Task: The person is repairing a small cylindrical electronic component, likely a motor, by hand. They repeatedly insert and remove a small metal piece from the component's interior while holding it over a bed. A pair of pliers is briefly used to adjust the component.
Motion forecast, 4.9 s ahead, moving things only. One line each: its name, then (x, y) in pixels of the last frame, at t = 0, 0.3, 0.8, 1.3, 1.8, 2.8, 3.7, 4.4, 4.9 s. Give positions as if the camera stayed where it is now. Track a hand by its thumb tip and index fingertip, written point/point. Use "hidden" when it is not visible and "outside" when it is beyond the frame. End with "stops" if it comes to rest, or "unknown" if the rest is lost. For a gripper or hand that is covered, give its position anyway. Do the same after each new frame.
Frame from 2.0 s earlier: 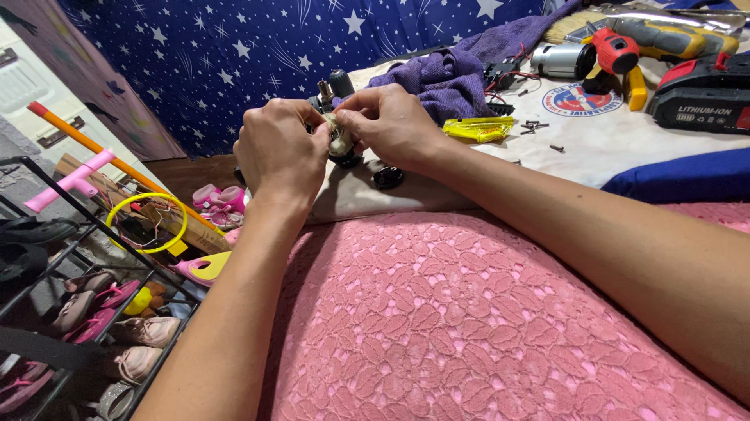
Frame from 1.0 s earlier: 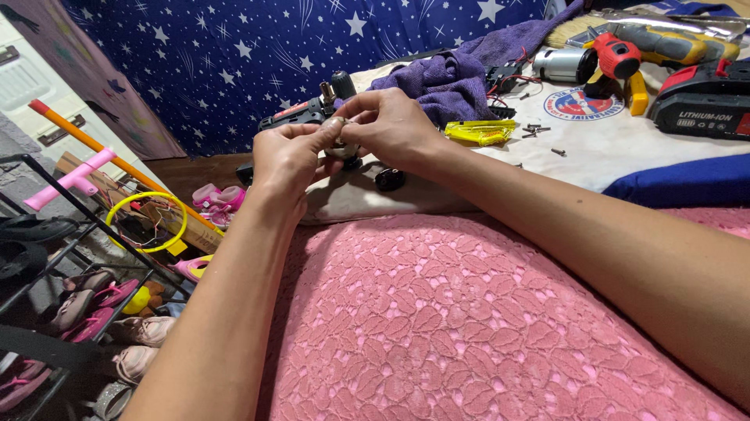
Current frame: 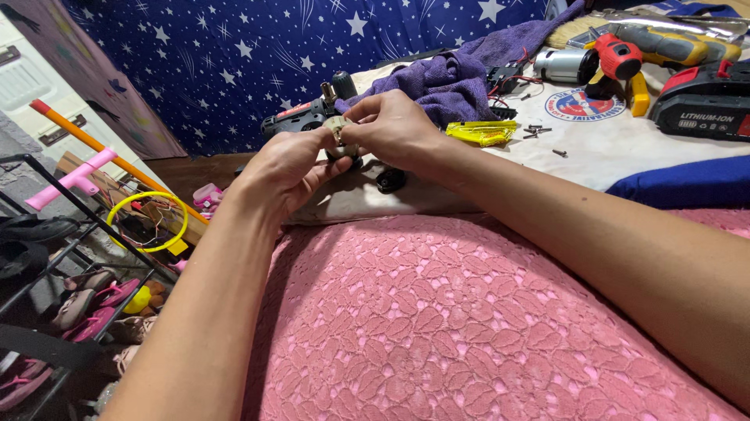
left hand: (340, 128)/(351, 137) (331, 126)/(354, 136) (346, 139)/(358, 141) (346, 140)/(358, 143) (343, 144)/(361, 142) (333, 134)/(348, 132) (346, 146)/(344, 137) (340, 144)/(325, 136) (341, 142)/(324, 138)
right hand: (339, 132)/(345, 120) (344, 130)/(348, 137) (344, 141)/(346, 147) (344, 143)/(338, 148) (344, 142)/(340, 149) (346, 142)/(339, 137) (351, 137)/(346, 128) (350, 129)/(358, 128) (355, 124)/(360, 123)

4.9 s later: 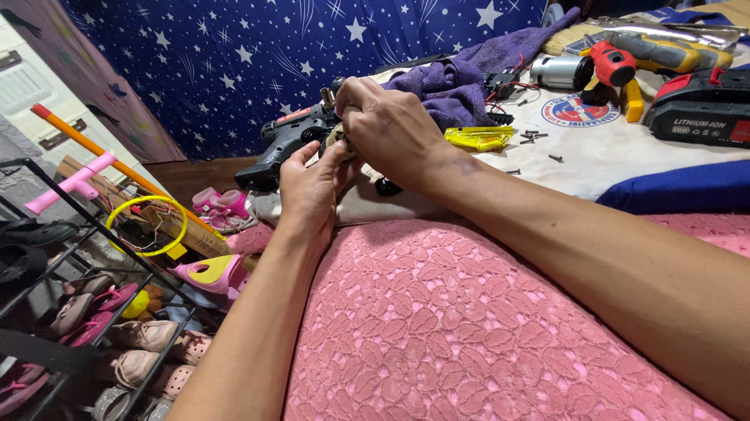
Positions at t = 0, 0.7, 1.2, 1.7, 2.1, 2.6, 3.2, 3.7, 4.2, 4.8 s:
beige and black cylindrical motor part: (337, 143) (342, 140) (380, 101) (418, 92) (438, 87) (477, 75) (454, 76) (432, 90) (370, 110) (353, 132)
pliers with gray and yellow handles: (650, 51) (650, 51) (650, 51) (650, 51) (650, 51) hidden hidden (642, 12) (479, 49) (420, 141)
left hand: (338, 144)/(322, 139) (344, 142)/(349, 137) (383, 98)/(383, 89) (420, 92)/(411, 83) (443, 86)/(440, 80) (476, 77)/(471, 71) (454, 78)/(454, 75) (430, 88)/(412, 87) (368, 110)/(366, 105) (354, 131)/(358, 126)
right hand: (353, 126)/(357, 125) (346, 120)/(346, 105) (406, 95)/(404, 75) (454, 69)/(455, 49) (531, 55)/(541, 36) (606, 63)/(639, 35) (617, 23)/(676, 26) outside/(682, 19) (455, 72)/(488, 95) (431, 151)/(428, 166)

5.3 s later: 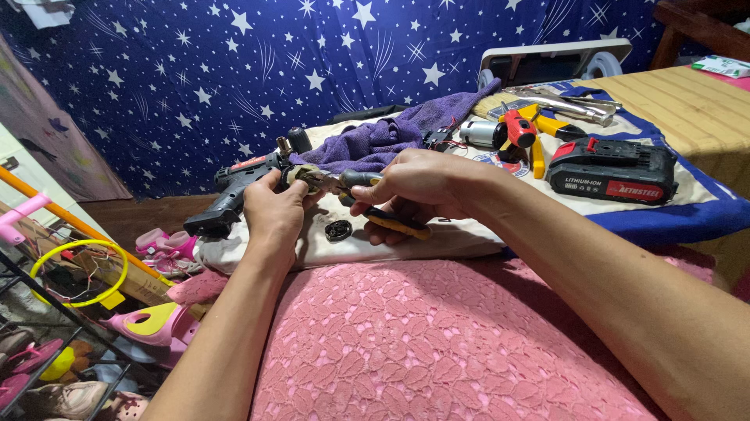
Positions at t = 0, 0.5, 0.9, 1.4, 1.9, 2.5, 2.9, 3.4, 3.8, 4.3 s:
beige and black cylindrical motor part: (302, 179) (299, 181) (295, 183) stops
pliers with gray and yellow handles: (361, 193) (355, 193) (348, 194) (339, 196) (340, 198) (339, 197) (337, 195) (334, 188) (324, 179) (330, 188)
left hand: (305, 181)/(311, 171) (304, 185)/(305, 173) (299, 186)/(295, 175) (293, 192)/(269, 176) (292, 192)/(281, 177) (296, 191)/(283, 176) (299, 193)/(274, 173) (292, 187)/(288, 180) (289, 190)/(276, 182) (292, 190)/(286, 180)
right hand: (355, 192)/(356, 218) (348, 193)/(353, 218) (338, 198)/(350, 224) (324, 200)/(336, 226) (326, 203)/(336, 225) (324, 206)/(336, 226) (321, 203)/(341, 226) (316, 194)/(336, 216) (302, 186)/(334, 209) (297, 184)/(328, 205)

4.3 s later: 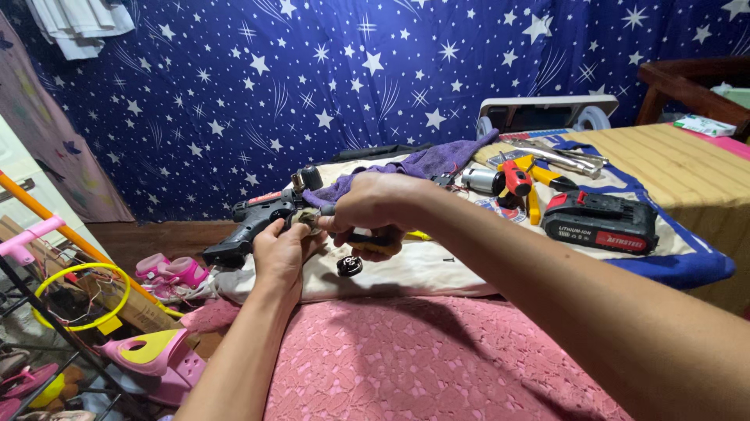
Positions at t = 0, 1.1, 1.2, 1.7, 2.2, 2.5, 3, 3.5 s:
pliers with gray and yellow handles: (352, 230) (328, 220) (330, 220) (330, 221) (331, 222) (331, 222) (334, 224) (327, 225)
right hand: (317, 223)/(344, 244) (329, 243)/(363, 249) (345, 245)/(356, 236) (357, 233)/(359, 231) (358, 232)/(360, 231) (359, 234)/(361, 233) (361, 237)/(361, 235) (348, 235)/(350, 231)

